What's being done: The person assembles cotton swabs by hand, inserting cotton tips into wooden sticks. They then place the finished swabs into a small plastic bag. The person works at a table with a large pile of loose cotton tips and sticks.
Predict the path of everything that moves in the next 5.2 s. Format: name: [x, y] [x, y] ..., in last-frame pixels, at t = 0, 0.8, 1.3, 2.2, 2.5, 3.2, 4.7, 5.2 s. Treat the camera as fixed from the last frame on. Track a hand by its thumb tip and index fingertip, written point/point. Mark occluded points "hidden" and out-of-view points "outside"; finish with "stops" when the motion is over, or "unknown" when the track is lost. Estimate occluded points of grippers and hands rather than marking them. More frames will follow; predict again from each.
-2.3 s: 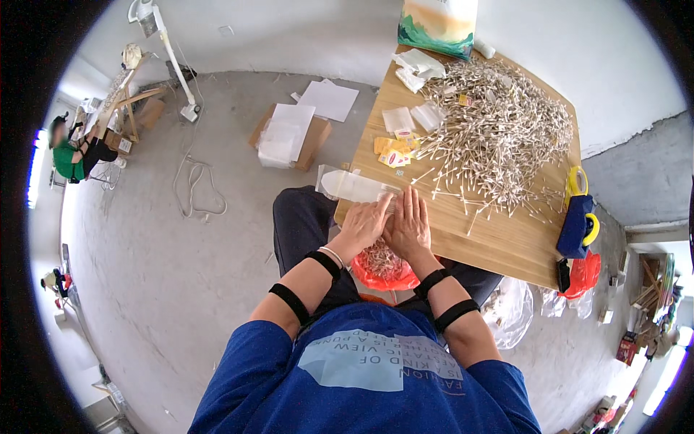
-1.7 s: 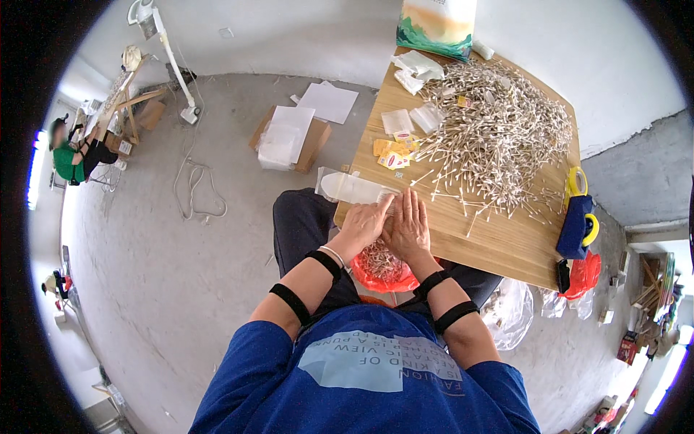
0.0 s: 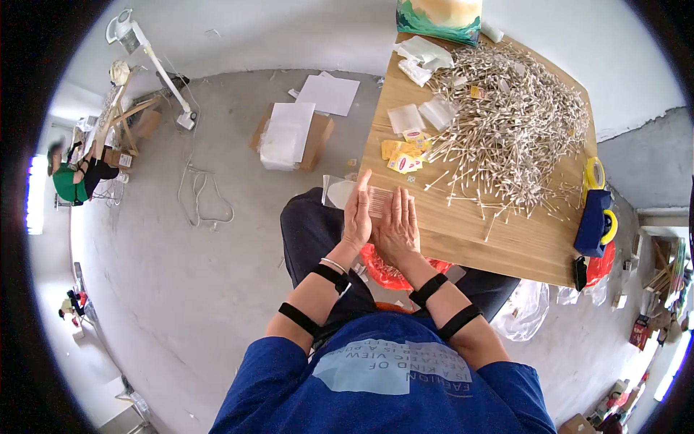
aligned bundle of cotton swabs: [381, 203] [381, 201] [367, 198] [356, 196] [351, 195] stops
left hand: [362, 189]/[367, 170] [369, 189]/[371, 173] [344, 212]/[347, 168] [348, 209]/[352, 180] [341, 178]/[341, 181] [348, 187]/[348, 187] stops
right hand: [372, 225]/[392, 195] [376, 220]/[391, 193] [367, 226]/[387, 193] [345, 221]/[367, 189] [340, 222]/[364, 189] [335, 215]/[362, 183] unknown

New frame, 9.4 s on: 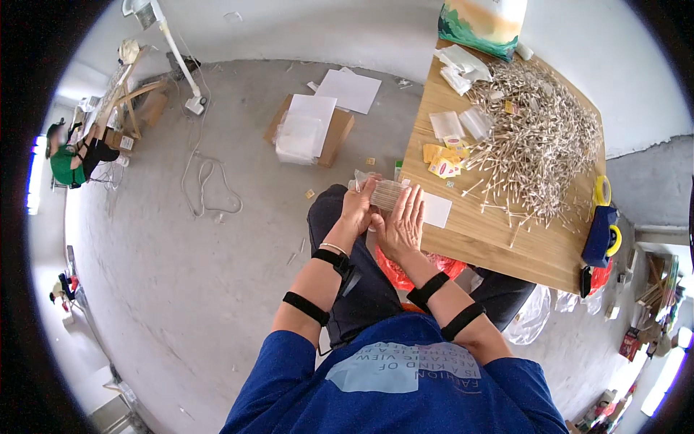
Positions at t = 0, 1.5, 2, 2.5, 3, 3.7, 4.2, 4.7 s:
yellow and white label card: hidden hidden [442, 167] [444, 167] [448, 163] [407, 200] [397, 198] [394, 196]
right hand: [371, 216]/[408, 189] [371, 216]/[404, 186] [436, 180]/[448, 158] [444, 163]/[451, 162] [455, 154]/[458, 156] [410, 196]/[414, 204] [402, 192]/[407, 194] [400, 185]/[405, 189]

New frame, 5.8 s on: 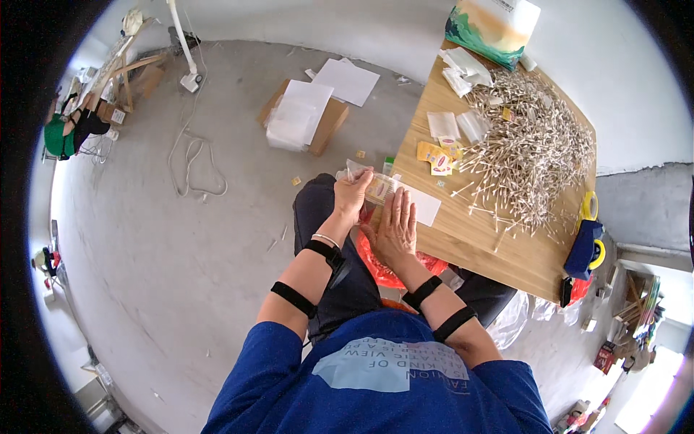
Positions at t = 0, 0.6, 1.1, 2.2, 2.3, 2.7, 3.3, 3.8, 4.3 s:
small bunch of cotton swabs: hidden hidden hidden [441, 208] [441, 207] [451, 211] [453, 218] [448, 215] [441, 224]
left hand: [369, 173]/[372, 170] [367, 172]/[368, 169] [357, 168]/[358, 164] [421, 212]/[434, 200] [420, 210]/[434, 201] [444, 220]/[459, 204] [444, 216]/[452, 205] [436, 214]/[442, 211] [432, 218]/[440, 208]
right hand: [360, 226]/[393, 195] [354, 231]/[390, 198] [449, 205]/[467, 193] [458, 204]/[462, 201] [457, 204]/[461, 198] [461, 203]/[465, 198] [444, 258]/[444, 253] [455, 227]/[460, 224] [463, 229]/[464, 217]

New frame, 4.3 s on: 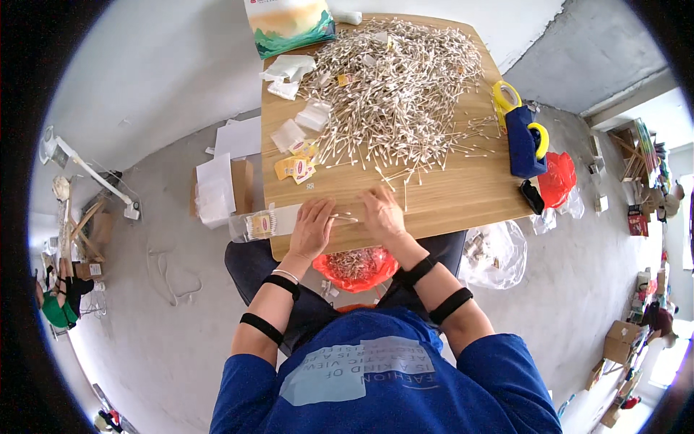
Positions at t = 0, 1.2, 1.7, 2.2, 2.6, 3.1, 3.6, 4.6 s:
right hand: [371, 207]/[366, 196] [362, 201]/[362, 193] [363, 201]/[364, 195] [375, 238]/[378, 229] [408, 183]/[415, 177] [355, 207]/[351, 201] [353, 165]/[347, 151] [365, 179]/[358, 176]

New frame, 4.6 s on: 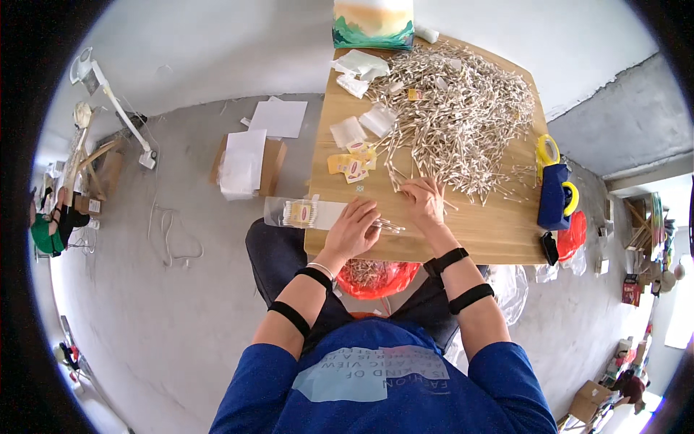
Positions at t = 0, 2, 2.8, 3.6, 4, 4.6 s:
single wooden cotton swab: hidden hidden [386, 237] [403, 253] stops
left hand: [376, 227]/[377, 213] [376, 225]/[369, 197] [389, 231]/[389, 226] [394, 251]/[410, 251] [392, 248]/[410, 243] [397, 250]/[410, 251]
right hand: [408, 194]/[403, 190] [394, 217]/[396, 213] [392, 249]/[402, 247] [403, 265]/[394, 269] [414, 262]/[397, 269] [413, 263]/[402, 268]

